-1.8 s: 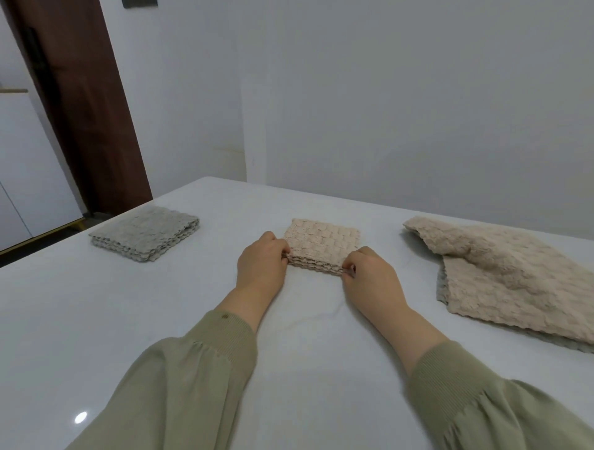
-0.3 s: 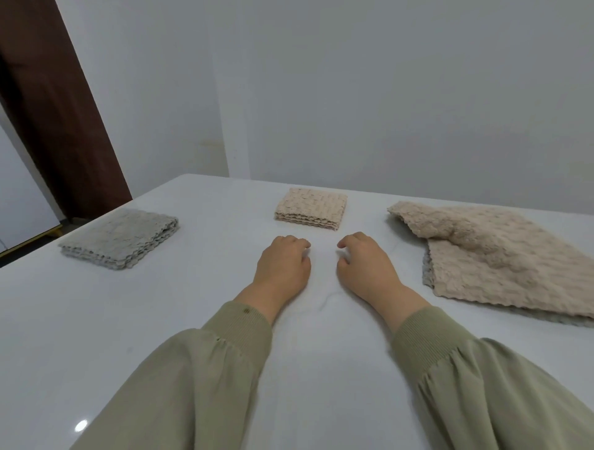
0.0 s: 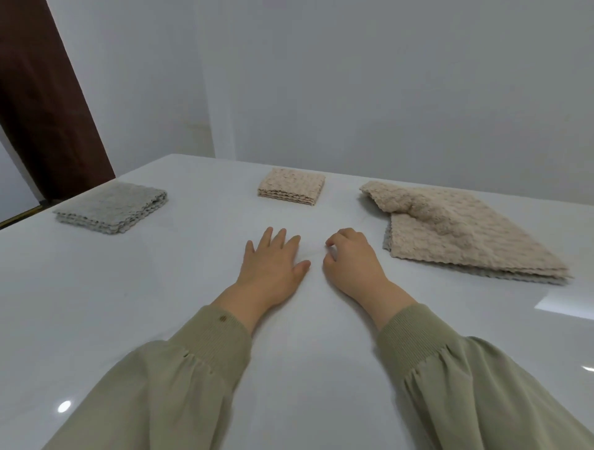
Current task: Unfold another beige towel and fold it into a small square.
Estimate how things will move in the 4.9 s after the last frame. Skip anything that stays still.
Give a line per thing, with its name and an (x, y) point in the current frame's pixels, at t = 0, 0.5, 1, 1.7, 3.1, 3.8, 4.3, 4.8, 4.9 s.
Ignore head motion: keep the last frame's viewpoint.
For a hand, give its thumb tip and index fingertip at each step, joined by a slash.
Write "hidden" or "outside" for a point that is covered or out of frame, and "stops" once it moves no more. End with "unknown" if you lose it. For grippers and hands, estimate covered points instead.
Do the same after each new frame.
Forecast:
beige textured towel: (459, 227) (459, 227) (459, 227) (435, 238) (297, 266) (307, 246) (306, 246) (307, 241) (308, 240)
left hand: (306, 257)/(296, 231) (309, 264)/(303, 241) (309, 263)/(302, 241) (297, 254)/(296, 241) (270, 239)/(273, 239) (278, 278)/(284, 271) (299, 293)/(303, 251) (313, 287)/(299, 246) (310, 290)/(297, 257)
right hand: (330, 251)/(329, 243) (377, 258)/(389, 247) (378, 253)/(391, 239) (354, 225)/(343, 203) (305, 244)/(305, 243) (319, 243)/(326, 228) (308, 283)/(315, 266) (331, 258)/(343, 264) (328, 258)/(339, 265)

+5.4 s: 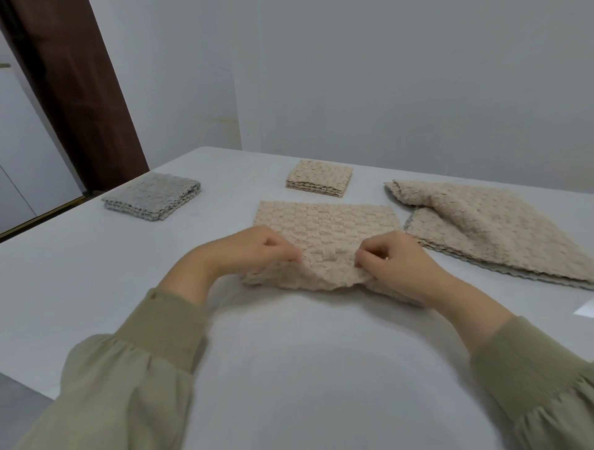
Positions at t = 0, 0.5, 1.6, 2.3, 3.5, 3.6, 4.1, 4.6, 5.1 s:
beige textured towel: (329, 246) (330, 261) (327, 267) (330, 264) (321, 242) (323, 243) (324, 241) (324, 233) (328, 234)
left hand: (306, 257)/(291, 271) (303, 282)/(304, 242) (272, 209)/(262, 209) (268, 215)/(269, 212) (250, 195)/(260, 200) (248, 205)/(257, 211) (302, 247)/(294, 221) (278, 229)/(283, 218) (279, 225)/(282, 226)
right hand: (359, 250)/(363, 267) (354, 281)/(355, 245) (381, 217)/(382, 213) (372, 211)/(371, 212) (387, 199)/(380, 206) (396, 202)/(389, 212) (354, 249)/(362, 224) (382, 234)/(378, 227) (390, 225)/(386, 228)

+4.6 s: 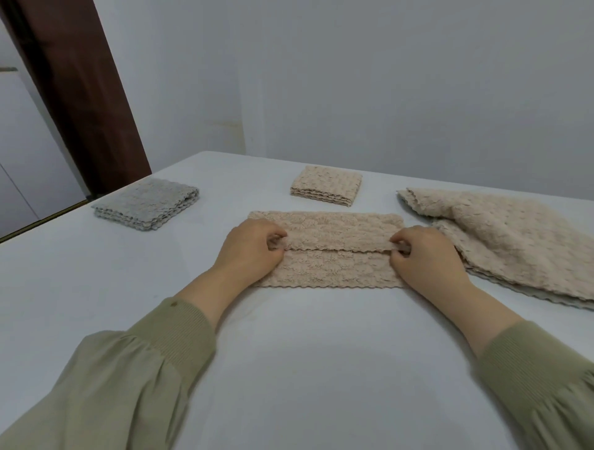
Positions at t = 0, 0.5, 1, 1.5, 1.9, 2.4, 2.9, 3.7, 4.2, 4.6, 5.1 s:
beige textured towel: (331, 247) (337, 250) (335, 252) (336, 252) (337, 252) (333, 254) (326, 261) (323, 261) (325, 261) (327, 258) (322, 257)
left hand: (280, 242)/(286, 230) (281, 239)/(284, 240) (290, 266)/(294, 268) (308, 277)/(303, 276) (300, 264)/(300, 270) (300, 275)/(300, 282) (299, 259)/(287, 270) (334, 272)/(327, 237) (312, 268)/(304, 236) (292, 284)/(301, 266) (265, 283)/(267, 284)
right hand: (397, 250)/(392, 241) (408, 241)/(403, 243) (413, 261)/(399, 260) (422, 256)/(440, 280) (424, 253)/(429, 264) (427, 264)/(431, 273) (428, 240)/(430, 262) (416, 221)/(418, 218) (370, 266)/(369, 241) (379, 252)/(378, 232) (330, 286)/(328, 283)

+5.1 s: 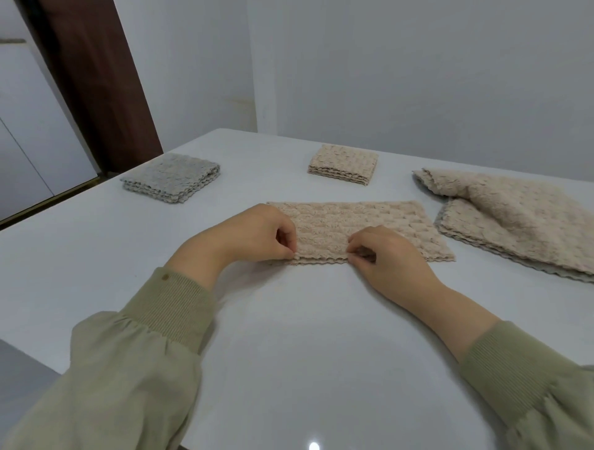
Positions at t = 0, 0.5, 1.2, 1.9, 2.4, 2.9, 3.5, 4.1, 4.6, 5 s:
beige textured towel: (345, 229) (345, 230) (351, 230) (342, 231) (343, 232) (348, 232) (346, 234) (355, 233) (360, 251) (369, 282)
left hand: (291, 252)/(294, 253) (291, 260)/(294, 263) (330, 247)/(330, 216) (330, 248)/(318, 211) (316, 208)/(317, 217) (343, 224)/(342, 203) (291, 208)/(286, 197) (335, 231)/(328, 204) (349, 221)/(329, 236) (315, 201)/(316, 212)
right hand: (351, 257)/(349, 254) (355, 259)/(352, 259) (397, 252)/(394, 259) (346, 219)/(347, 202) (353, 208)/(354, 192) (352, 219)/(351, 200) (408, 213)/(408, 214) (402, 212)/(429, 207) (422, 208)/(415, 191) (379, 187)/(382, 159)

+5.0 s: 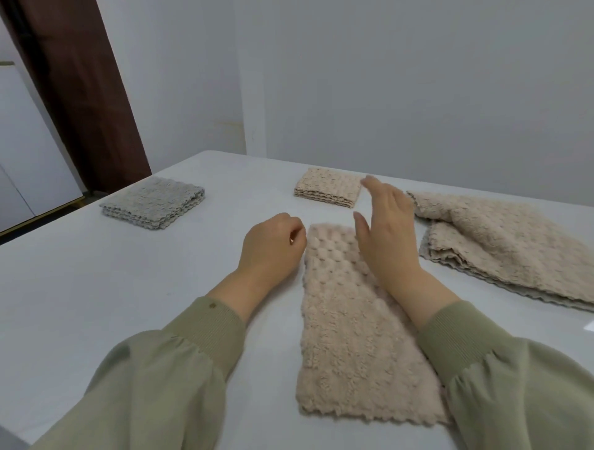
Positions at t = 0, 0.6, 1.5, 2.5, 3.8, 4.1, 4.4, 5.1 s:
beige textured towel: (355, 311) (360, 312) (357, 313) (342, 251) (340, 259) stops
left hand: (298, 228)/(299, 238) (317, 232)/(307, 239) (318, 230)/(311, 231) (299, 207)/(308, 215) (313, 264)/(321, 258) (315, 273)/(320, 266) (314, 270)/(318, 262) (328, 289)/(328, 282)
right hand: (362, 213)/(363, 186) (419, 221)/(407, 215) (376, 241)/(379, 239) (383, 213)/(366, 215) (383, 267)/(376, 270) (380, 272)/(372, 276) (375, 269)/(366, 271) (344, 283)/(346, 291)

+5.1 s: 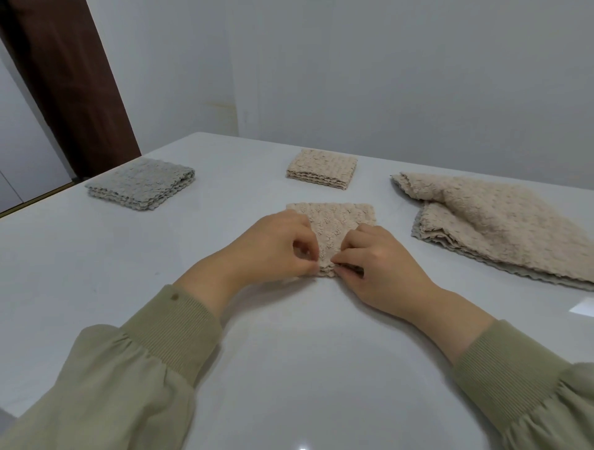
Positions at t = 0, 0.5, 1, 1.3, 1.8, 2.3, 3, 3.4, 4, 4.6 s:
beige textured towel: (330, 235) (328, 235) (322, 239) (322, 239) (323, 242) (324, 242) (325, 243) (336, 241) (259, 277) (233, 294)
left hand: (319, 267)/(319, 261) (310, 264)/(309, 267) (276, 205)/(286, 210) (301, 197)/(294, 194) (291, 206)/(292, 198) (315, 231)/(319, 210) (307, 236)/(306, 210) (324, 246)/(321, 216) (219, 234)/(222, 247) (218, 244)/(225, 226)
right hand: (335, 261)/(337, 270) (348, 239)/(357, 257) (314, 222)/(319, 203) (312, 225)/(319, 204) (316, 224)/(322, 204) (330, 225)/(329, 207) (342, 224)/(340, 206) (366, 223)/(366, 213) (302, 254)/(294, 251) (229, 292)/(247, 254)

